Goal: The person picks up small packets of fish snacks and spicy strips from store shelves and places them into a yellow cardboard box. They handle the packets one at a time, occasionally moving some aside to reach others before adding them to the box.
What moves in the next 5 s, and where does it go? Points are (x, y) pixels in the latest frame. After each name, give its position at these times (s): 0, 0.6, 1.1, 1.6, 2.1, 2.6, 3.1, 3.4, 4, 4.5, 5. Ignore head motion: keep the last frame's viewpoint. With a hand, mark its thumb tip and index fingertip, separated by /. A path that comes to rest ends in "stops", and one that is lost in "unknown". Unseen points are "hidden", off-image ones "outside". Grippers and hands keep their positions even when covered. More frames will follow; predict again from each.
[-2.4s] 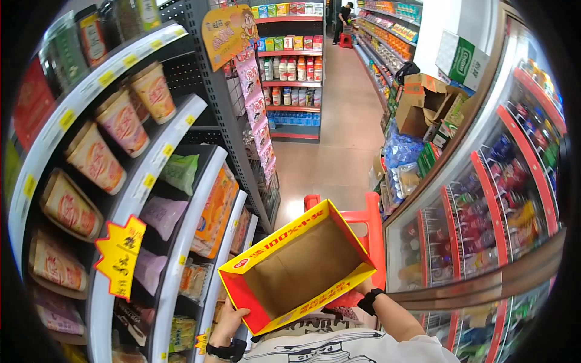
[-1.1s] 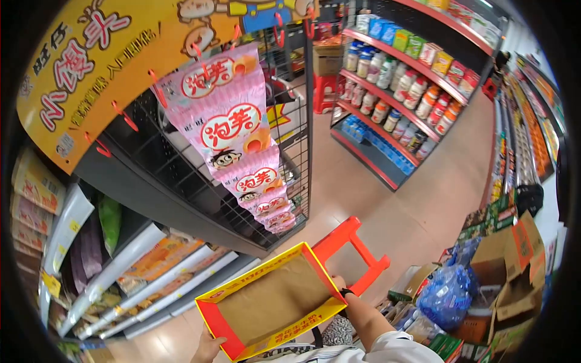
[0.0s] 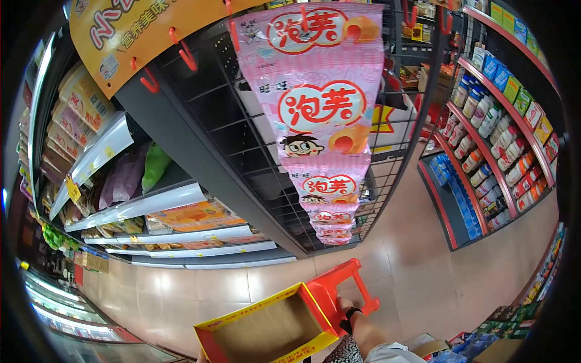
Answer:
yellow cardboard box: (266, 329) (264, 330) (275, 318) (311, 305) (315, 314) (326, 326) (319, 330) (320, 331) (361, 320) (367, 318) (387, 321)
red plastic stool: (341, 292) (338, 297) (350, 301) (351, 298) (352, 295) stops
left hand: (220, 362)/(211, 344) outside/(212, 350) (222, 358)/(215, 343) (240, 326)/(240, 295) (256, 314)/(261, 281) (269, 343)/(262, 314) (266, 347)/(261, 319) (270, 351)/(268, 330) outside outside outside
right hand: (341, 290)/(342, 298) (352, 294)/(355, 301) (359, 312)/(365, 310) (372, 341)/(375, 342) outside (384, 341)/(378, 341) (363, 350)/(364, 350) (367, 352)/(367, 352) (406, 338)/(410, 340) (410, 329)/(416, 331) (427, 336)/(428, 337)

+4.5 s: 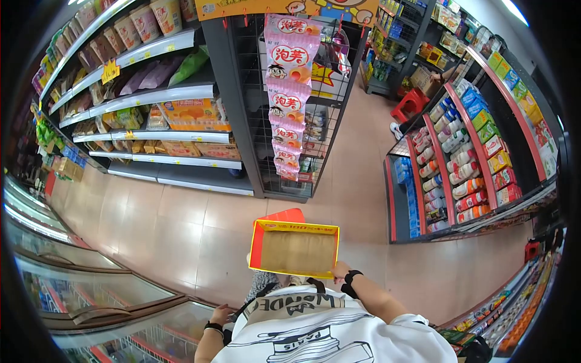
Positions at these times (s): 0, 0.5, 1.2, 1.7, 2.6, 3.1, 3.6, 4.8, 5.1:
yellow cardboard box: (294, 249) (312, 261) (292, 242) (290, 235) (296, 236) stops
left hand: (230, 310)/(229, 303) (219, 287)/(221, 281) (237, 302)/(234, 296) (247, 332)/(241, 325) (219, 282)/(219, 275) (262, 294)/(261, 286) (281, 308)/(276, 302) (340, 296)/(332, 291) (341, 291)/(332, 289)
right hand: (327, 270)/(332, 277) (341, 284)/(343, 287) (331, 255)/(332, 257) (327, 241)/(330, 242) (338, 266)/(341, 271) (371, 256)/(372, 258) (389, 259)/(389, 260) (413, 223)/(414, 224) (409, 223)/(409, 224)

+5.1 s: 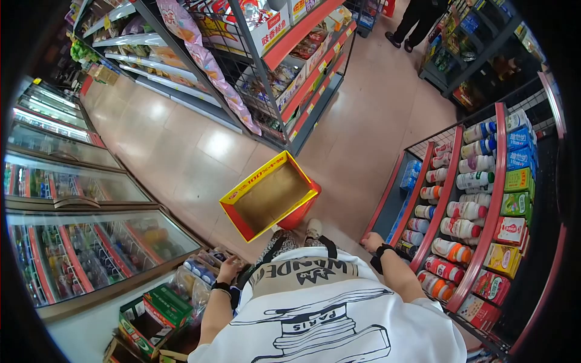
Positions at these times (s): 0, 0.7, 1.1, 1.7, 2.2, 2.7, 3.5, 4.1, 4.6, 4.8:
yellow cardboard box: (270, 195) (270, 195) (270, 195) (270, 195) (270, 195) (276, 203) (287, 193) stops
left hand: (239, 263)/(237, 256) (232, 249)/(230, 241) (267, 273)/(265, 268) (304, 263)/(297, 260) (311, 279)/(304, 278) (386, 239)/(378, 242) (384, 237)/(374, 240) (320, 195)/(307, 199) (281, 35)/(251, 26) (282, 31)/(251, 23)
right hand: (363, 240)/(365, 241) (355, 228)/(357, 228) (368, 183)/(369, 182) (372, 163)/(373, 163) (323, 156)/(312, 154) (312, 159)/(299, 168) (332, 151)/(320, 154) outside outside outside

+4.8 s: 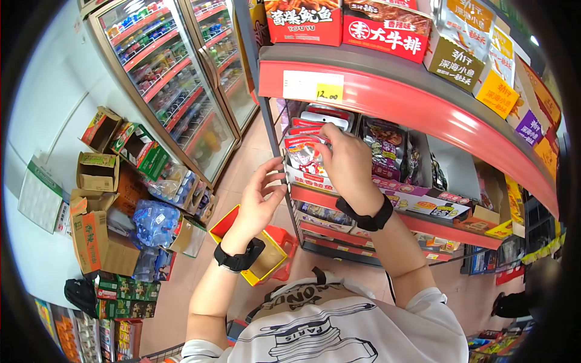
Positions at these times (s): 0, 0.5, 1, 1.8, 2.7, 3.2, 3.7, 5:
red and white snack packets: (307, 155) (295, 211) (262, 251) (231, 259) (205, 262) (193, 288) (215, 279) (256, 260)
red and clear snack packets: hidden (316, 152) (316, 152) (303, 152) (289, 211) (258, 251) (266, 252) (273, 258)
left hand: (284, 189)/(281, 161) (290, 229)/(265, 172) (274, 273)/(267, 236) (242, 275)/(236, 252) (210, 269)/(207, 261) (196, 289)/(195, 285) (217, 280)/(218, 277) (256, 267)/(255, 266)
right hand: (319, 146)/(328, 138) (335, 198)/(333, 192) (272, 230)/(270, 224) (315, 149)/(316, 137) (322, 197)/(325, 190) (262, 243)/(266, 241) (267, 247)/(271, 246) (304, 264)/(304, 261)

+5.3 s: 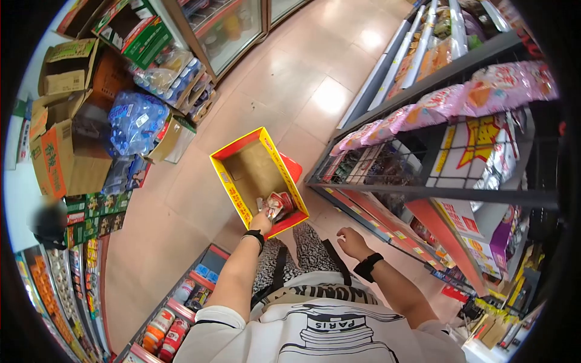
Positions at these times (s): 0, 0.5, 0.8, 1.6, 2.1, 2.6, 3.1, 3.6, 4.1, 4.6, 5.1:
silver foil snack packets: (502, 163) (502, 163) (502, 163) (502, 163) (487, 183) (523, 300) (433, 343) (398, 277) (340, 289) (329, 287) (305, 277)
red and silver snack packets: hidden hidden hidden hidden hidden (510, 190) (510, 190) (510, 190) (510, 190) (506, 188) (516, 258)
left hand: (268, 219)/(269, 210) (263, 223)/(263, 214) (272, 220)/(276, 208) (403, 269)/(415, 257) (396, 277)/(407, 267) (422, 324)/(449, 274) (401, 326)/(432, 308) (370, 310)/(370, 296) (326, 323)/(336, 296) (314, 322)/(326, 294) (294, 311)/(304, 288)
right hand: (339, 241)/(339, 236) (366, 256)/(368, 250) (411, 276)/(416, 267) (506, 189)/(517, 160) (499, 192)/(506, 172) (518, 310)/(522, 310) (460, 359)/(468, 361) (478, 329)/(502, 298) (508, 158)/(515, 134) (505, 176)/(515, 151) (515, 224)/(518, 217)

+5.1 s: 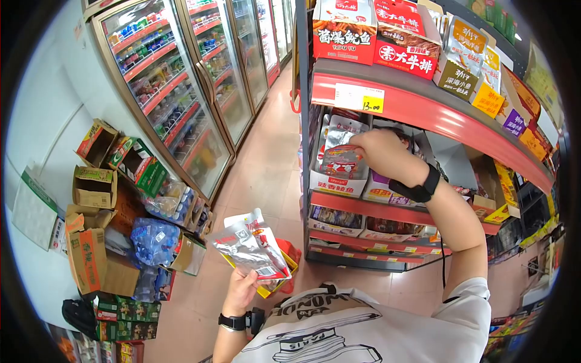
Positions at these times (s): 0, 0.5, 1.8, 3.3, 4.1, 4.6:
silver foil snack packets: (251, 247) (245, 257) (258, 268) stops
red and silver snack packets: (343, 162) (309, 223) (267, 248) (270, 272) stops
left hand: (254, 271)/(259, 261) (243, 278)/(248, 267) (246, 277)/(247, 271) (232, 285)/(234, 282) (253, 246)/(255, 238) (288, 206)/(291, 193)
right hand: (360, 152)/(358, 148) (346, 210)/(344, 205) (267, 254)/(267, 254) (308, 260)/(307, 258) (349, 135)/(347, 122) (342, 127)/(338, 113)

